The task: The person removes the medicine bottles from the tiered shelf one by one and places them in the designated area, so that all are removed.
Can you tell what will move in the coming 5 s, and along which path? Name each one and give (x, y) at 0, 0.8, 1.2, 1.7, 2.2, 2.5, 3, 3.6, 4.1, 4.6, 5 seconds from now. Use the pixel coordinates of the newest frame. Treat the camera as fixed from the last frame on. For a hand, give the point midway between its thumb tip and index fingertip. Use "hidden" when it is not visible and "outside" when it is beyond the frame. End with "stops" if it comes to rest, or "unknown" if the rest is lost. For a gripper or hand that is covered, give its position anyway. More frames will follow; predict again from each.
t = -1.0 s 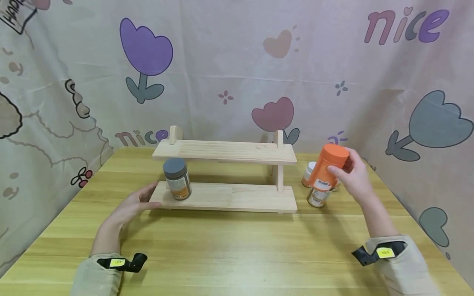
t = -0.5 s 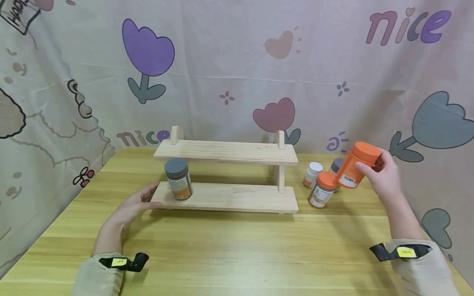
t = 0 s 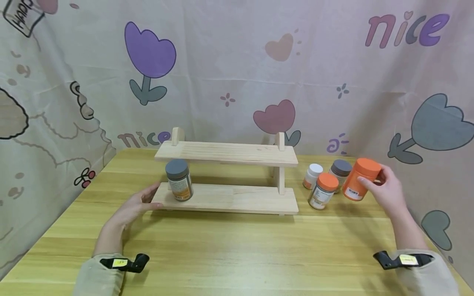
orange medicine bottle: (361, 179) (348, 195) stops
right hand: (365, 172) (352, 188) (352, 187) (355, 188) (365, 170) (348, 158) (296, 148) (241, 151) (207, 162) (184, 174) (175, 176)

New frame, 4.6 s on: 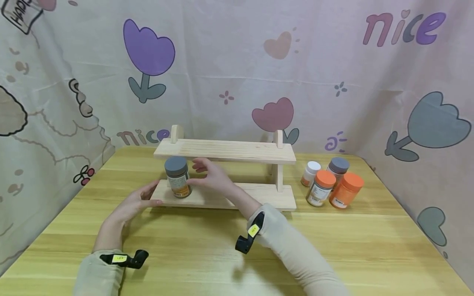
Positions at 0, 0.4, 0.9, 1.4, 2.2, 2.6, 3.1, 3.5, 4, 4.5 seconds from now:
gray-capped bottle with white and orange label: (178, 177) (178, 177) (178, 177) (181, 180) (206, 181) (224, 183) (252, 185) (274, 183) (304, 181) (335, 173)
right hand: (183, 171) (174, 174) (170, 174) (173, 176) (199, 177) (218, 179) (247, 181) (271, 177) (301, 177) (335, 171)

